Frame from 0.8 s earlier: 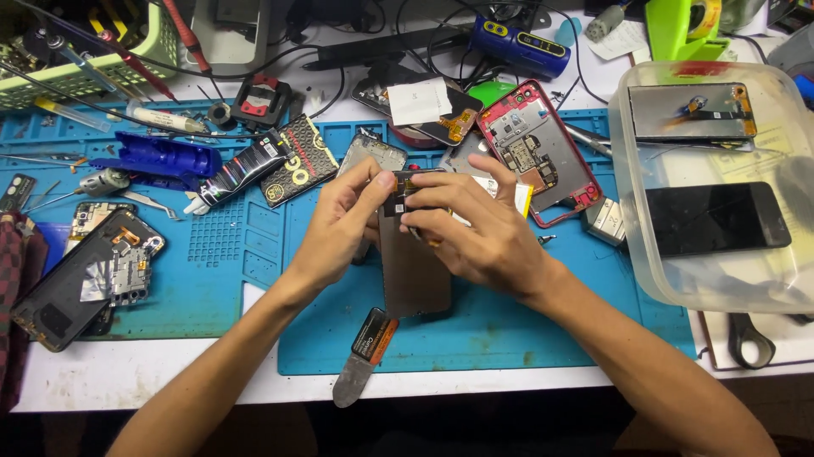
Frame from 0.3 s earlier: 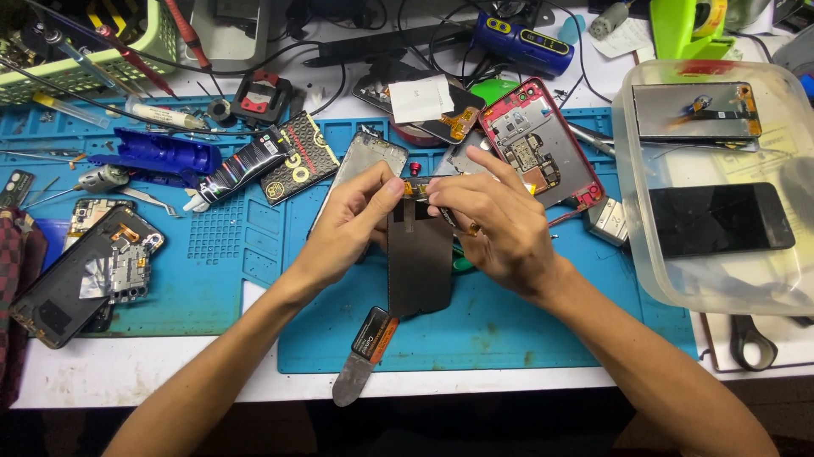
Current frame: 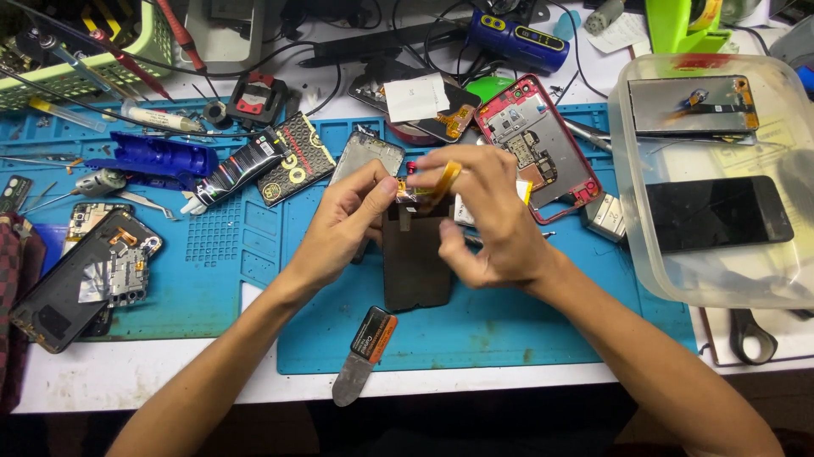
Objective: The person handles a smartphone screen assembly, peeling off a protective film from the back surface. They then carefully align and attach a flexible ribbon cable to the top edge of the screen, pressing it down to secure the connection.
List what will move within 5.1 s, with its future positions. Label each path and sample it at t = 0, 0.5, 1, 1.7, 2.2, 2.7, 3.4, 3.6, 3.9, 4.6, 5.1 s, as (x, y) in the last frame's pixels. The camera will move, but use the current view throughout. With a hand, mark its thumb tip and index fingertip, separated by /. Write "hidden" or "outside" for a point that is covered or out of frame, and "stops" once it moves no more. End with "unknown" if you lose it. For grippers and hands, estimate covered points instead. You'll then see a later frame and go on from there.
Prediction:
right hand: (441, 220)/(415, 182) (440, 194)/(420, 171) (438, 196)/(416, 184) (428, 199)/(419, 172) (428, 207)/(424, 202) (420, 210)/(415, 207) (424, 214)/(423, 212) (423, 218)/(422, 213) (424, 218)/(422, 215) (424, 235)/(408, 220) (415, 240)/(389, 224)

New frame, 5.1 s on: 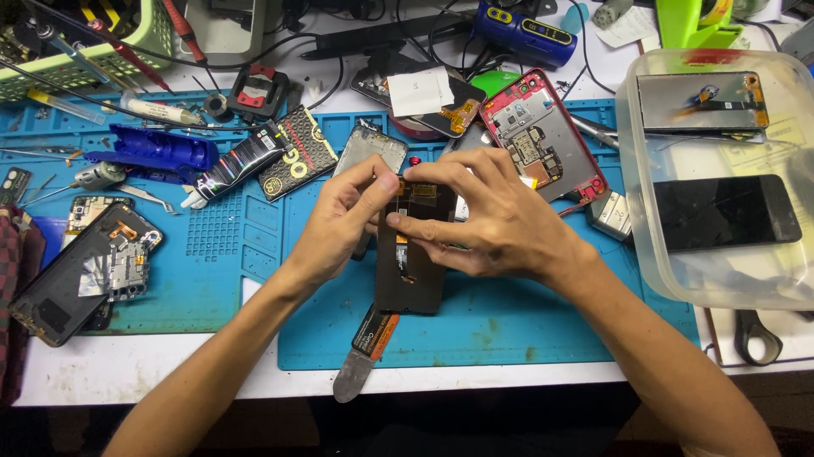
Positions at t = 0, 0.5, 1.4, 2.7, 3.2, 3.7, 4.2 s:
dark smartphone screen assembly with orange ribbon cable: (415, 248) (424, 249) (419, 240) (429, 232) (417, 240) (416, 244) (413, 220)
left hand: (393, 179)/(388, 203) (406, 192)/(410, 206) (417, 204)/(419, 185) (428, 243)/(417, 174) (405, 193)/(406, 199) (411, 188)/(412, 195) (423, 209)/(424, 205)
right hand: (418, 237)/(392, 221) (416, 203)/(421, 171) (437, 199)/(421, 196) (445, 179)/(430, 182) (427, 209)/(418, 195) (425, 196)/(424, 203) (428, 169)/(424, 179)

